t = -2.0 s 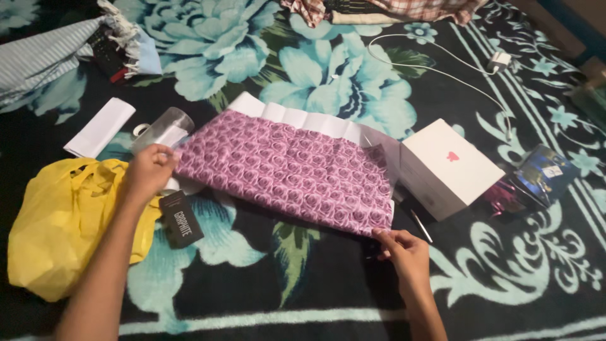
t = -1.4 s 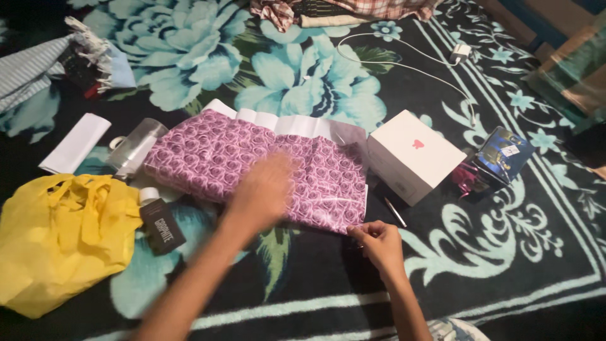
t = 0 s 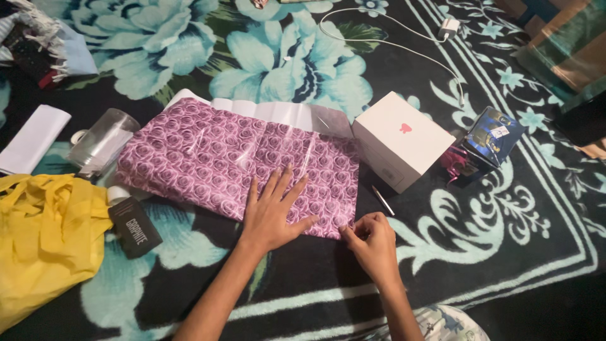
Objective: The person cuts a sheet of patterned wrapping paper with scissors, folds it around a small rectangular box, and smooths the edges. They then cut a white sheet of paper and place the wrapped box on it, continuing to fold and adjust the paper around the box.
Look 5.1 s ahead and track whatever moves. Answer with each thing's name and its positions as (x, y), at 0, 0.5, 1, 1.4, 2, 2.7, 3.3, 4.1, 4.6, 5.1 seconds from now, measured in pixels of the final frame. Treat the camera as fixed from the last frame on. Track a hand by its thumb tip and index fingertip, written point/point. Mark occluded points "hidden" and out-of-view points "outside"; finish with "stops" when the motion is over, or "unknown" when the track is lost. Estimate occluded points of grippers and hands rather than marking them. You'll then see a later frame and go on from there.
pink rose-patterned wrapping paper: (246, 163) (244, 162) (244, 165) (245, 170) (237, 173) (236, 172) (230, 169) (227, 178) (162, 192) (220, 186)
small metal scissors: hidden hidden (383, 242) (383, 242) (383, 242) (383, 243) (383, 242) (318, 269) (331, 268) (342, 267)
left hand: (316, 219)/(305, 175) (317, 219)/(302, 175) (306, 213)/(304, 177) (286, 206)/(274, 169) (307, 232)/(311, 203) (295, 246)/(326, 231) (328, 241)/(326, 222) (294, 249)/(296, 226) (199, 231)/(249, 190) (141, 225)/(117, 225)
right hand: (342, 228)/(356, 235) (343, 223)/(358, 223) (282, 248)/(307, 219) (298, 259)/(335, 229) (304, 266)/(336, 235) (402, 246)/(390, 235) (387, 250)/(392, 247) (333, 254)/(333, 246) (240, 190)/(237, 183) (320, 258)/(324, 257)

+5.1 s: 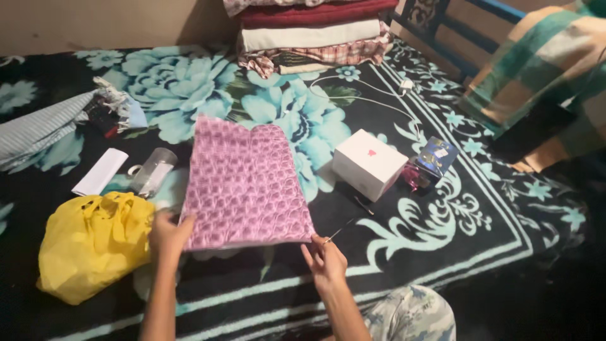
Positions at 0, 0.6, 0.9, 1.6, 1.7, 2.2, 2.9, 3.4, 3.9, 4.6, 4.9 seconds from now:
pink rose-patterned wrapping paper: (244, 185) (252, 205) (254, 204) stops
small metal scissors: (331, 238) (331, 250) (331, 252) (326, 280) (323, 278) (320, 274) (322, 270) (321, 265) stops
left hand: (189, 211)/(171, 213) (296, 249)/(303, 249) (301, 254)/(301, 252) (307, 255)/(306, 252) (307, 254)/(307, 253) (308, 252)/(308, 251) (307, 250)/(308, 250) (308, 251)/(310, 249) (308, 251)/(312, 252) stops
right hand: (316, 237)/(318, 238) (317, 252)/(320, 253) (318, 253)/(322, 256) (333, 283)/(324, 311) (331, 278)/(322, 308) (328, 270)/(320, 298) (330, 266)/(321, 294) (330, 263)/(317, 289) (336, 259)/(317, 284) (328, 262)/(319, 287) (328, 258)/(322, 283)

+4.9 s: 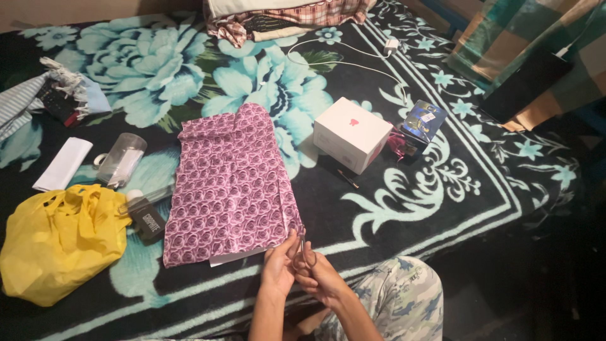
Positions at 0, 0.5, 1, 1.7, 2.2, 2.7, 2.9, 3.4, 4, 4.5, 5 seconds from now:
pink rose-patterned wrapping paper: (230, 187) (231, 187) (230, 187) (228, 180) (229, 145) (236, 139) (237, 138) (239, 136) (240, 137) (239, 137) (247, 134)
small metal scissors: (303, 246) (302, 244) (304, 240) (331, 224) (326, 206) (300, 185) (297, 185) (296, 180) (293, 177) (291, 180) (291, 181)
left hand: (292, 235)/(296, 235) (292, 234)/(297, 235) (291, 234)/(297, 237) (283, 230)/(285, 224) (274, 191)/(275, 187) (276, 191)/(277, 188) (276, 190)/(280, 189) (277, 189)/(278, 188) (279, 190)/(281, 186) (278, 191)/(280, 190) (257, 205)/(261, 206)
right hand: (309, 240)/(306, 267) (310, 233)/(308, 260) (309, 227)/(307, 253) (322, 234)/(337, 241) (332, 213)/(339, 211) (302, 191)/(290, 193) (308, 186)/(288, 193) (310, 177)/(288, 192) (303, 174)/(293, 184) (297, 183)/(294, 185) (298, 181)/(290, 181)

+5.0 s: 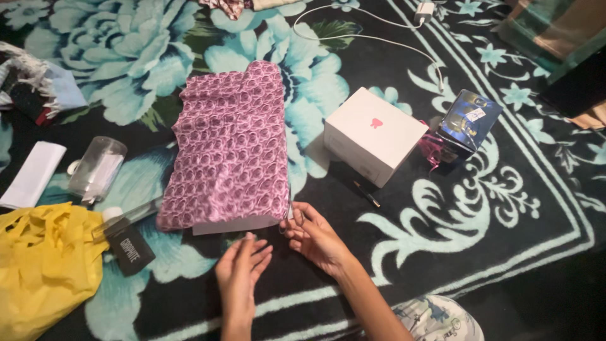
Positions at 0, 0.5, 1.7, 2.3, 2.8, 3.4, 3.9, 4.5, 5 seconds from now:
left hand: (248, 240)/(255, 238) (270, 201)/(271, 201) (270, 210)/(275, 209) (272, 209)/(274, 205) (274, 210)/(276, 207) (274, 210)/(275, 205) stops
right hand: (298, 212)/(290, 208) (293, 218)/(288, 211) (300, 224)/(285, 218) (295, 223)/(290, 227) (292, 221)/(292, 226) (295, 211)/(285, 217) (294, 210)/(288, 213) (295, 203)/(291, 207) (295, 199)/(294, 207)

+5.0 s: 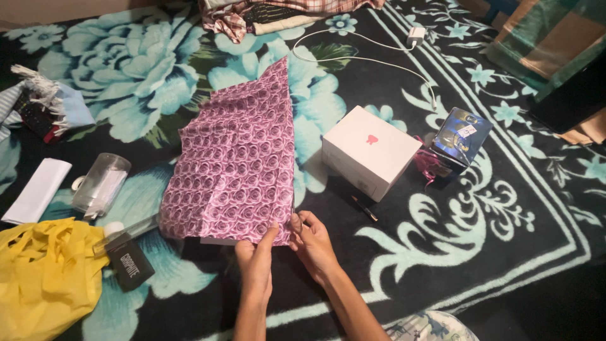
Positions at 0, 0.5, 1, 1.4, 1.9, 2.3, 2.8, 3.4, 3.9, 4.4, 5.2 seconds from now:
pink rose-patterned wrapping paper: (236, 163) (236, 164) (236, 162) (238, 162) (237, 163) (237, 162) (237, 160) (238, 159) (240, 157) (240, 157) (251, 149)
small metal scissors: (294, 217) (294, 214) (294, 212) (295, 207) (295, 204) (296, 201) (296, 196) (298, 188) (297, 183) (299, 180) (313, 186)
left hand: (273, 226)/(274, 220) (272, 227)/(272, 218) (272, 228)/(271, 221) (271, 228)/(271, 222) (271, 228)/(269, 220) (270, 228)/(269, 223) (271, 226)/(270, 220) (271, 225)/(270, 220) (271, 224)/(269, 220) (271, 223)/(270, 221) (252, 204)/(256, 201)
right hand: (296, 216)/(295, 223) (296, 213)/(295, 219) (293, 212)/(295, 218) (296, 207)/(296, 213) (296, 203)/(299, 211) (295, 199)/(300, 207) (294, 195)/(302, 201) (295, 186)/(303, 192) (294, 184)/(304, 187) (296, 181)/(306, 184) (331, 177)/(319, 190)

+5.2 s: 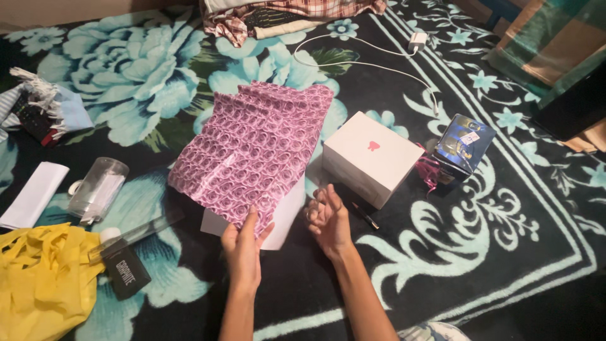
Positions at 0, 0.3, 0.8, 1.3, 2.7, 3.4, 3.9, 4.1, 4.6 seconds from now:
pink rose-patterned wrapping paper: (251, 156) (254, 156) (253, 159) (244, 156) (216, 183) (230, 10) (126, 136) (182, 227) (187, 244)
small metal scissors: (313, 195) (311, 191) (296, 210) (318, 192) hidden (389, 224) (236, 218) (238, 263) (263, 257)
left hand: (251, 213)/(255, 209) (255, 217)/(260, 215) (241, 217)/(243, 205) (214, 192)/(225, 171) (247, 274)/(171, 241) (108, 122)/(128, 142) (2, 203)/outside (67, 265)/(71, 261) outside/(102, 337)
right hand: (331, 186)/(319, 199) (323, 185)/(306, 200) (290, 201)/(291, 212) (301, 199)/(305, 193) (311, 220)/(311, 212) (361, 231)/(359, 182) (213, 219)/(220, 174) (233, 282)/(235, 238) (268, 277)/(263, 230)

